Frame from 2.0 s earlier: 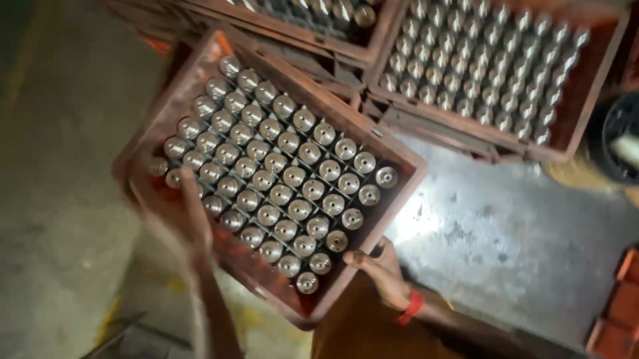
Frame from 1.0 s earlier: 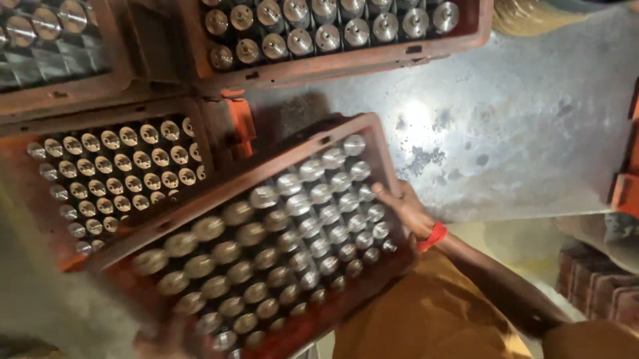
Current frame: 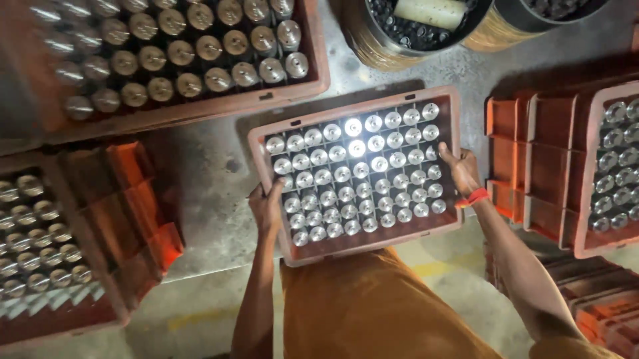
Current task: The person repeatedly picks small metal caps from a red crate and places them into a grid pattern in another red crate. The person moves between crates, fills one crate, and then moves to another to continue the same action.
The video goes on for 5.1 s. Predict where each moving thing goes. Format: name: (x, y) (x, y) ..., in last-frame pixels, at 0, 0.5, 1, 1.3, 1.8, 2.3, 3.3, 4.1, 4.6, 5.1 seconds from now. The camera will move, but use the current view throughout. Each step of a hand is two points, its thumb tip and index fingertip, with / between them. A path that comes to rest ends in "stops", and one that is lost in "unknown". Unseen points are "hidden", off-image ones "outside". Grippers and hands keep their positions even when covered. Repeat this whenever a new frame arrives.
handful of small black caps: hidden hidden hidden hidden outside (368, 150) (302, 230) (312, 232) (295, 233) (313, 226)
left hand: (280, 181)/(279, 180) (284, 158)/(278, 157) (234, 218)/(219, 223) (224, 241)/(213, 247) (233, 244)/(225, 248) (314, 206)/(310, 197) (287, 217)/(295, 211) (299, 221)/(296, 203) (279, 221)/(287, 213) (309, 214)/(299, 197)
right hand: (438, 143)/(442, 160) (443, 114)/(460, 105) outside outside outside (364, 118)/(362, 127) (314, 205)/(312, 194) (315, 220)/(304, 218) (318, 198)/(303, 192) (319, 220)/(311, 216)

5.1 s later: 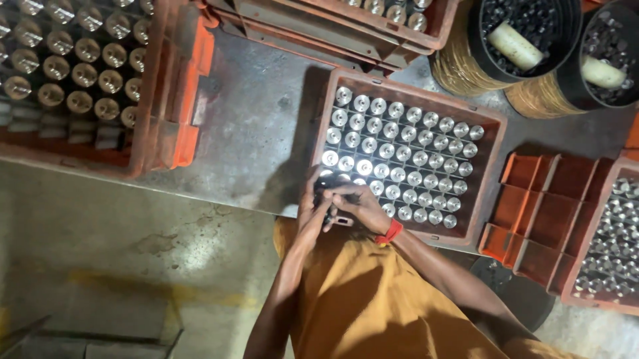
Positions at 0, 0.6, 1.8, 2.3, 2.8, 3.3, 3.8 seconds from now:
handful of small black caps: (323, 203) (308, 203) (329, 193) (310, 194) (317, 189) (315, 185) (316, 192)
left hand: (326, 191)/(321, 173) (301, 183)/(310, 178) (321, 173)/(321, 157) (302, 176)/(315, 179) (310, 164)/(324, 162) (308, 171)/(320, 165) (313, 173)/(319, 168)
right hand: (335, 199)/(325, 195) (331, 170)/(330, 155) (343, 171)/(333, 171) (349, 137)/(351, 130) (340, 135)/(341, 115) (354, 112)/(350, 101) (349, 114)/(350, 100)

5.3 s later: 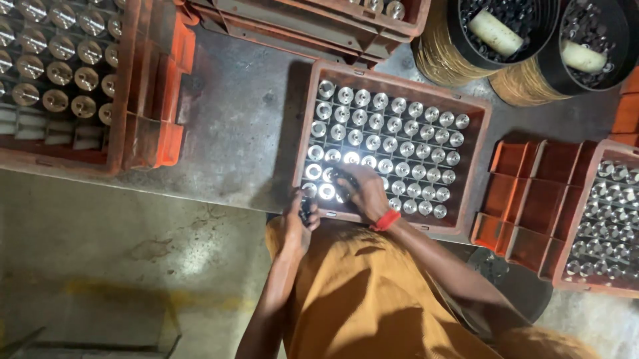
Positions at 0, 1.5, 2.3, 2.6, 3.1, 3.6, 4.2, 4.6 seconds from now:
handful of small black caps: (306, 207) (326, 193) (319, 183) (313, 190) (320, 185) (312, 197) (325, 206) (312, 211)
left hand: (301, 191)/(310, 190) (324, 180)/(318, 167) (323, 176)/(325, 170) (308, 177)/(311, 174) (324, 179)/(322, 169) (309, 179)/(314, 180) (330, 195)/(328, 187) (310, 195)/(312, 197)
right hand: (341, 185)/(337, 172) (337, 182)/(331, 178) (333, 178)/(329, 166) (345, 128)/(344, 119) (334, 173)/(328, 158) (348, 108)/(341, 98) (347, 197)/(343, 189) (350, 213)/(342, 200)

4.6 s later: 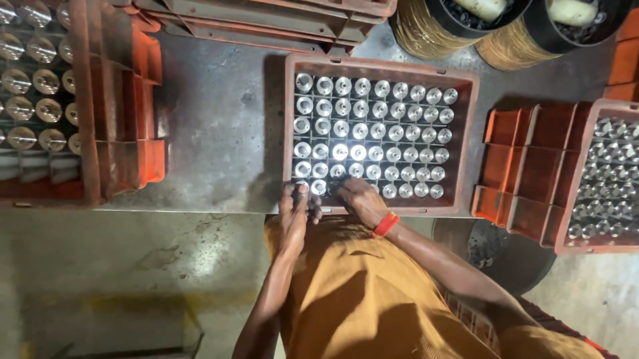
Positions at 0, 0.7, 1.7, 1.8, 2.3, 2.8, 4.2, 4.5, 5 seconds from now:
handful of small black caps: (309, 204) (295, 210) hidden hidden hidden hidden hidden hidden hidden
handful of small black caps: hidden hidden hidden hidden outside outside (307, 180) (309, 184) (329, 173)
left hand: (304, 189)/(306, 191) (300, 192)/(301, 188) (257, 173)/(243, 172) (258, 174)/(244, 172) (256, 170)/(240, 170) (259, 164)/(244, 161) (301, 166)/(313, 162) (306, 169)/(315, 163) (331, 164)/(329, 146)
right hand: (347, 201)/(338, 189) (345, 179)/(338, 169) outside outside outside outside (348, 155)/(345, 143) (346, 158)/(337, 148) (345, 158)/(339, 156)

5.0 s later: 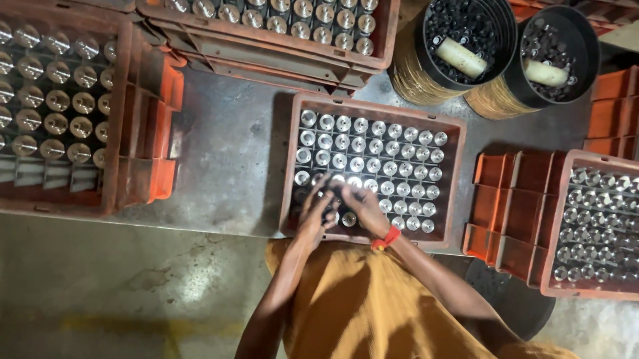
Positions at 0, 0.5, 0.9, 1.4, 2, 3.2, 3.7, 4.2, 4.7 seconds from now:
handful of small black caps: (326, 202) (311, 206) (306, 210) (308, 213) (314, 208) (319, 201) (316, 200) (315, 203) (317, 227)
left hand: (328, 194)/(327, 177) (302, 192)/(313, 192) (302, 195)/(312, 193) (305, 198)/(312, 194) (313, 193)/(318, 189) (318, 180)/(324, 185) (310, 185)/(319, 188) (311, 185)/(322, 180) (316, 209)/(326, 207)
right hand: (342, 189)/(336, 187) (350, 159)/(349, 154) (352, 155)/(339, 150) (345, 154)/(344, 151) (339, 160)/(336, 156) (339, 167)/(339, 151) (355, 141)/(355, 133) (343, 136)/(341, 125) (351, 221)/(348, 213)

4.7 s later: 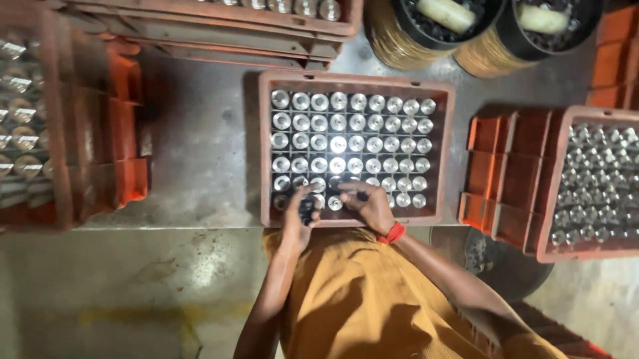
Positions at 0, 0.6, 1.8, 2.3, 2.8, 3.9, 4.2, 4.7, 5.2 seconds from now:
handful of small black caps: (308, 207) (325, 202) (309, 202) (312, 200) (305, 202) (314, 199) (304, 192) (318, 179) (304, 187)
left hand: (305, 190)/(315, 187) (323, 189)/(329, 183) (310, 183)/(318, 181) (315, 179)/(322, 183) (302, 186)/(308, 181) (311, 180)/(317, 174) (300, 177)/(307, 174) (318, 168)/(317, 159) (297, 170)/(304, 170)
right hand: (341, 198)/(339, 190) (336, 199)/(332, 186) (352, 175)/(347, 165) (341, 178)/(340, 158) (351, 145)/(349, 141) (339, 155)/(336, 149) (343, 125)/(335, 117) (326, 163)/(321, 156) (340, 106)/(332, 94)

